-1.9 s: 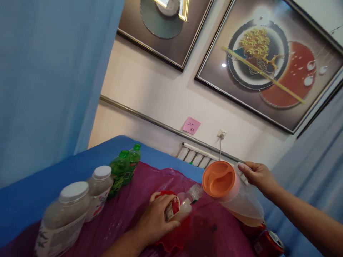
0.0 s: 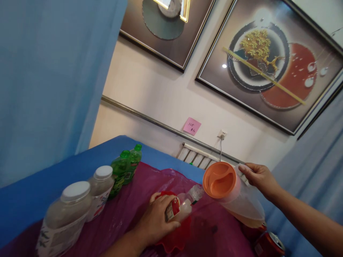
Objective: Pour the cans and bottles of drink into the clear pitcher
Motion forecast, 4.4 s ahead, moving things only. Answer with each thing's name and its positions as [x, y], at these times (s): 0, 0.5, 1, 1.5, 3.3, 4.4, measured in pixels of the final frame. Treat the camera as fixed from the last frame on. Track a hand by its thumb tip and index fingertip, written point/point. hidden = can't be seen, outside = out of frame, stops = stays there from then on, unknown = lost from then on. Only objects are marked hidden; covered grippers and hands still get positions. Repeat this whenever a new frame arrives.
clear pitcher with orange lid: [235, 195] [236, 196] [236, 196] [236, 196] [227, 202] [235, 207]
clear bottle with red label: [182, 206] [182, 206] [182, 206] [183, 206] [177, 202] [176, 198]
left hand: [176, 226]/[179, 201] [176, 228]/[178, 202] [176, 227]/[178, 202] [176, 228]/[178, 202] [176, 213]/[175, 193] [175, 206]/[171, 188]
right hand: [238, 165]/[251, 176] [238, 166]/[252, 177] [237, 166]/[252, 178] [237, 167]/[251, 179] [250, 189]/[249, 205] outside/[209, 253]

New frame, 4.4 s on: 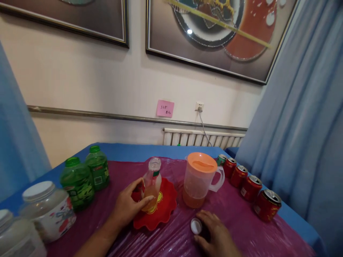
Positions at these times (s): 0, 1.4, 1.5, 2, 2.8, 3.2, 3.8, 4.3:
clear bottle with red label: [151, 187] [159, 197] [159, 197] [161, 200] stops
white bottle cap: [196, 226] [182, 182] [182, 183] [175, 188] [175, 189] [174, 189] [176, 188] [174, 190]
left hand: [150, 195]/[145, 180] [155, 214]/[155, 188] [154, 214]/[155, 188] [153, 216]/[156, 190] [153, 217]/[156, 191] [152, 216]/[155, 190] stops
right hand: [199, 237]/[195, 218] [183, 192]/[190, 183] [185, 191]/[191, 184] [177, 197]/[181, 184] [178, 197]/[182, 182] [177, 199]/[180, 184] [180, 197]/[184, 182] [178, 199]/[179, 185]

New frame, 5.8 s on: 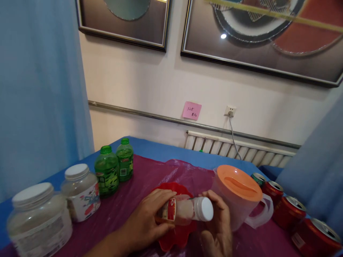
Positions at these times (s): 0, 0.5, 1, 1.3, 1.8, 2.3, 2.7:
clear bottle with red label: [182, 210] [181, 208] [181, 208] [183, 210] [183, 210] [176, 200] [168, 197]
white bottle cap: [205, 209] [204, 206] [204, 206] [205, 210] [206, 208] [192, 182] [172, 160]
left hand: [170, 224]/[177, 195] [169, 225]/[176, 195] [170, 224]/[177, 195] [170, 225]/[178, 196] [170, 226]/[178, 197] [171, 219]/[172, 188] [164, 210]/[167, 182]
right hand: [204, 232]/[210, 197] [202, 226]/[214, 196] [208, 222]/[214, 195] [203, 219]/[213, 198] [206, 216]/[212, 206] [207, 218]/[213, 195] [192, 211]/[196, 189]

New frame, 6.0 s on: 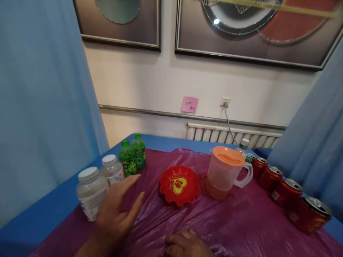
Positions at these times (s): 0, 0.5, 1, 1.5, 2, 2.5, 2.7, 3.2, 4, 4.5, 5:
clear bottle with white leaf-print label: [93, 195] [93, 196] [108, 194] [182, 166] [184, 172] stops
white bottle cap: [88, 174] [87, 176] [96, 172] [196, 168] [201, 177] [201, 176] stops
left hand: [140, 192]/[136, 177] [103, 201]/[84, 192] [119, 201]/[99, 195] [176, 171]/[177, 157] [172, 172]/[181, 162] [173, 174]/[179, 161] stops

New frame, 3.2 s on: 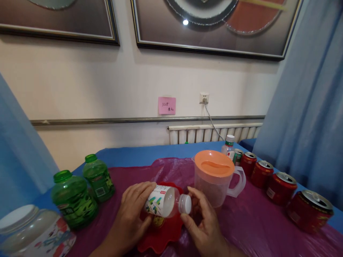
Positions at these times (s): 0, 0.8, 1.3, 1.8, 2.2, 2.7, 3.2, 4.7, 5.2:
clear bottle with white leaf-print label: [165, 201] [165, 202] [164, 201] [164, 201] [164, 202] [164, 202] [164, 201] [153, 193] [156, 194]
white bottle cap: [185, 204] [186, 204] [185, 204] [185, 205] [185, 206] [185, 205] [186, 204] [203, 246] [202, 243]
left hand: [148, 208]/[156, 187] [147, 209]/[157, 187] [146, 209]/[156, 187] [148, 208]/[156, 187] [149, 208]/[157, 187] [146, 209]/[156, 186] [149, 210]/[156, 187] [157, 205]/[152, 184] [158, 208]/[154, 187]
right hand: [184, 213]/[187, 192] [185, 214]/[187, 193] [185, 212]/[185, 196] [186, 215]/[185, 195] [185, 216]/[188, 193] [184, 214]/[185, 196] [187, 214]/[187, 194] outside/[206, 249] [235, 175]/[234, 182]

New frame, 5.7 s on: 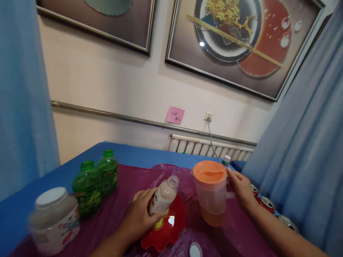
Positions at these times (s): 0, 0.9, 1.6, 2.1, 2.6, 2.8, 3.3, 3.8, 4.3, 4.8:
clear pitcher with orange lid: [210, 190] [209, 179] stops
clear bottle with white leaf-print label: [163, 196] [165, 202] stops
left hand: [160, 212]/[160, 190] [161, 222]/[164, 194] [162, 226]/[164, 197] stops

